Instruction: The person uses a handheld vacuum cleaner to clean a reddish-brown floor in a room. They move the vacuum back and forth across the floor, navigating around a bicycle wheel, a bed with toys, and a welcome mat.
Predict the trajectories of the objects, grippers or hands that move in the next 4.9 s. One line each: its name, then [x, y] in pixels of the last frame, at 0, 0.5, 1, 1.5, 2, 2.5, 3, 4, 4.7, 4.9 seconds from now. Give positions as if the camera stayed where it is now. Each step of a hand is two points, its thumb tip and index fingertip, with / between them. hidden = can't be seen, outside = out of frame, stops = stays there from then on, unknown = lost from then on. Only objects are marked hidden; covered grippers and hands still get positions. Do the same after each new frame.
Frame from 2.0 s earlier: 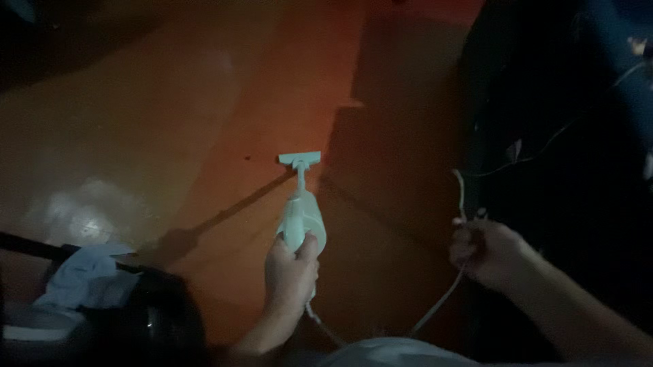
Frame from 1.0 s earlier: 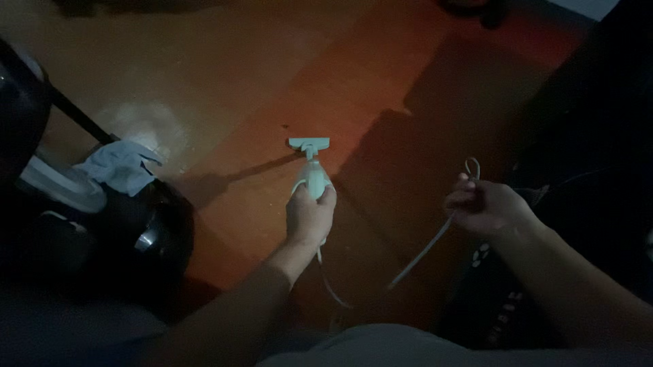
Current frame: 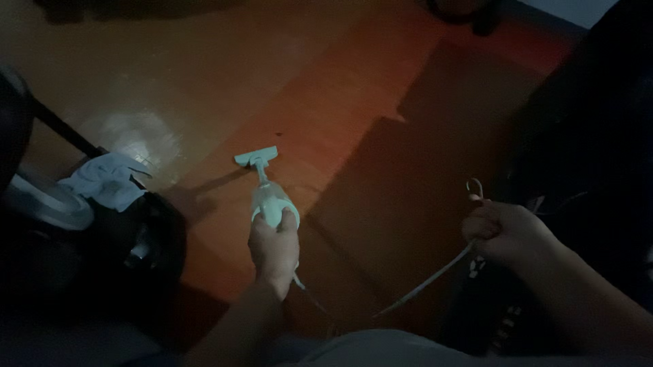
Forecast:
mint green handheld vacuum cleaner: [271, 202] [251, 155] [265, 195] [263, 218] [241, 185] [253, 216] [247, 223] [252, 195] [229, 178] [234, 202]
white vacuum power cord: [471, 245] [438, 217] [419, 198] [429, 198] [431, 200] [432, 200] [419, 198] [373, 169] [377, 171] [378, 184]
left hand: [287, 210]/[274, 215] [269, 159]/[260, 161] [285, 201]/[279, 209] [283, 227]/[265, 234] [263, 185]/[249, 187] [279, 222]/[253, 223] [278, 225]/[261, 232] [279, 192]/[255, 194] [254, 183]/[248, 188] [265, 213]/[256, 217]
right hand: [492, 201]/[476, 196] [466, 189]/[453, 181] [451, 162]/[431, 157] [447, 161]/[429, 158] [455, 165]/[436, 161] [451, 168]/[435, 164] [443, 165]/[429, 163] [377, 119]/[370, 129] [384, 134]/[373, 134] [392, 143]/[375, 143]

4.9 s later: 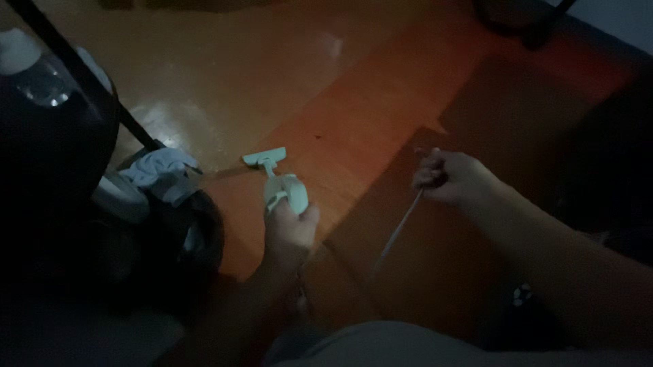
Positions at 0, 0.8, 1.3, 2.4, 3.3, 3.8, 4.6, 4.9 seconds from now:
mint green handheld vacuum cleaner: [286, 192] [290, 176] [295, 143] [298, 135] [313, 125] [321, 106] [303, 123] [316, 101]
white vacuum power cord: [421, 191] [412, 196] [408, 186] [400, 176] [395, 171] [400, 164] [393, 176] [383, 170]
left hand: [313, 205]/[304, 208] [311, 195]/[307, 203] [307, 158]/[299, 145] [310, 155]/[300, 161] [319, 141]/[315, 137] [330, 116]/[328, 108] [295, 144]/[295, 142] [307, 118]/[313, 113]
right hand: [440, 152]/[423, 151] [435, 164]/[424, 162] [434, 157]/[427, 154] [437, 155]/[425, 147] [431, 150]/[418, 140] [432, 145]/[420, 134] [434, 165]/[420, 152] [420, 159]/[410, 147]

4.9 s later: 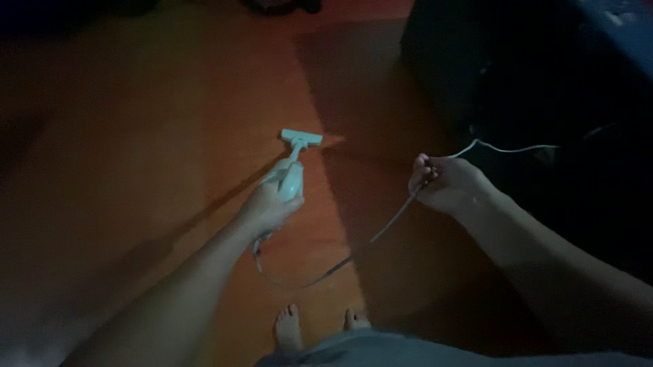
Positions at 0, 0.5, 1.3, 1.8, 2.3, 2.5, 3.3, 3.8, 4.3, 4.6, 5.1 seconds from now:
mint green handheld vacuum cleaner: [290, 177] [280, 204] [281, 179] [314, 159] [305, 165] [317, 156] [336, 171] [334, 155] [336, 147] [340, 155] [362, 105]
white vacuum power cord: [416, 192] [404, 190] [396, 190] [394, 182] [402, 181] [399, 174] [400, 177] [406, 183] [420, 167] [438, 155] [445, 155]
left hand: [300, 200]/[291, 189] [291, 246]/[283, 238] [284, 214]/[282, 213] [319, 181]/[319, 169] [310, 195]/[312, 178] [322, 182]/[323, 164] [342, 195]/[341, 186] [337, 169]/[339, 160] [344, 157]/[342, 156] [352, 173]/[344, 177] [375, 113]/[362, 114]
right hand: [441, 160]/[426, 157] [428, 162]/[413, 158] [423, 161]/[411, 156] [426, 151]/[412, 145] [432, 148]/[415, 143] [428, 141]/[413, 136] [429, 140]/[413, 137] [435, 144]/[416, 141] [442, 132]/[428, 129] [454, 119]/[438, 116] [459, 115]/[444, 115]

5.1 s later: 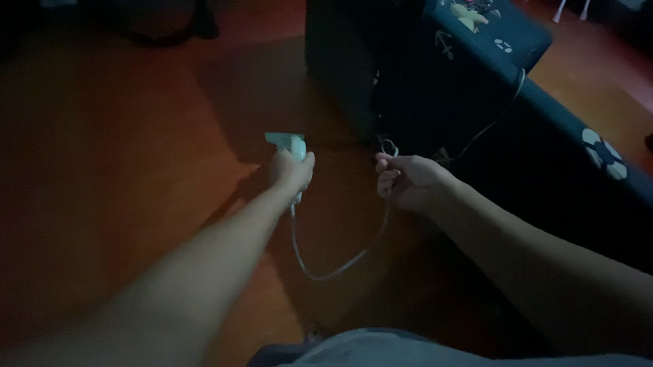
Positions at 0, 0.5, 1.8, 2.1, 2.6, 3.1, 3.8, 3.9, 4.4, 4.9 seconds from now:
mint green handheld vacuum cleaner: [296, 149] [290, 175] [298, 214] [300, 186] [292, 219] [268, 200] [287, 268] [288, 260] [252, 224] [237, 209]
white vacuum power cord: [389, 198] [383, 199] [398, 179] [403, 187] [420, 214] [409, 210] [415, 213] [414, 212] [413, 209] [413, 198]
left hand: [311, 156]/[297, 157] [310, 187]/[297, 191] [319, 219]/[314, 226] [318, 190]/[299, 186] [306, 222]/[291, 229] [286, 201]/[276, 203] [317, 276]/[309, 286] [314, 267]/[309, 277] [278, 218]/[267, 225] [263, 202]/[249, 211]
right hand: [395, 157]/[381, 159] [389, 159]/[374, 157] [406, 142]/[397, 142] [404, 137]/[395, 140] [425, 170]/[407, 175] [420, 169]/[402, 173] [420, 167]/[401, 173] [419, 168]/[401, 171] [422, 165]/[403, 169] [431, 155]/[412, 157]

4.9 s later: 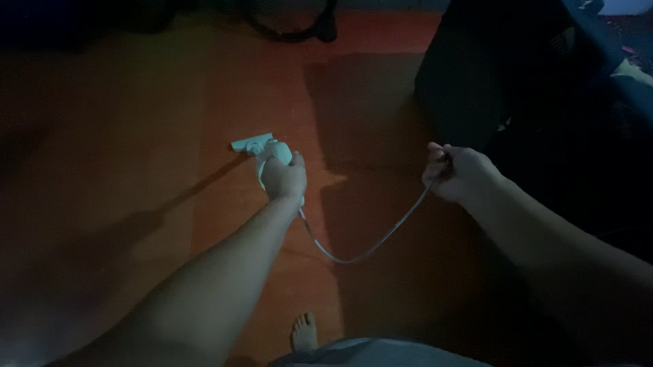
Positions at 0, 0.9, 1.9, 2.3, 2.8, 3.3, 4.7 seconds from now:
mint green handheld vacuum cleaner: [276, 154] [269, 168] [279, 153] [280, 151] [287, 161] [297, 179] [351, 71]
white vacuum power cord: [428, 187] [436, 191] [447, 169] [477, 178] [459, 193] [453, 186] [417, 146]
left hand: [296, 154]/[285, 160] [286, 177]/[272, 165] [291, 161]/[282, 158] [293, 160]/[284, 154] [296, 169]/[288, 163] [311, 193]/[298, 178] [358, 83]/[349, 83]
right hand: [458, 149]/[437, 146] [463, 163]/[450, 159] [484, 152]/[470, 145] [510, 164]/[492, 156] [493, 176]/[481, 171] [495, 162]/[486, 155] [419, 124]/[418, 126]

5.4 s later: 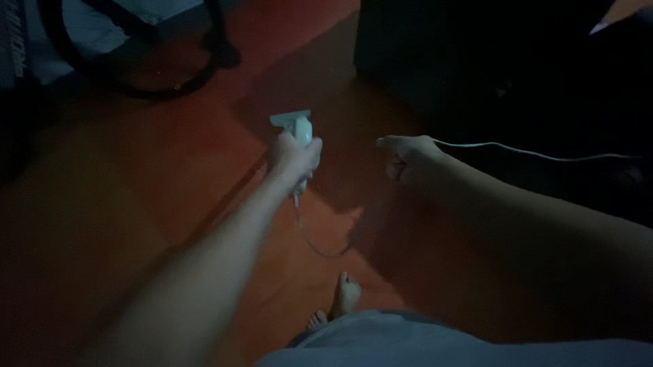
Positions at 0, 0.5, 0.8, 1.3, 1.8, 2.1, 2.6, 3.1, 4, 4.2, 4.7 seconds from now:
mint green handheld vacuum cleaner: [300, 131] [306, 139] [300, 108] [301, 124] [309, 86] [312, 111] [335, 60] [320, 72] [308, 44] [307, 43] [298, 52]
white vacuum power cord: [398, 178] [401, 173] [402, 165] [394, 162] [400, 151] [396, 149] [397, 102] [390, 86] [394, 62] [393, 66] [416, 51]
left hand: [318, 143]/[309, 144] [321, 148]/[307, 142] [312, 117]/[301, 120] [315, 141]/[301, 124] [320, 100]/[308, 100] [323, 124]/[315, 108] [343, 69]/[331, 67] [329, 79]/[320, 81] [316, 50]/[309, 51] [317, 50]/[306, 51] [307, 59]/[301, 54]
right hand: [389, 141]/[388, 145] [414, 125]/[409, 137] [419, 122]/[410, 126] [415, 117]/[405, 116] [413, 114]/[408, 112] [414, 104]/[406, 103] [421, 57]/[409, 61] [407, 42]/[400, 45] [412, 18]/[403, 19] [416, 20]/[403, 21] [444, 13]/[429, 15]

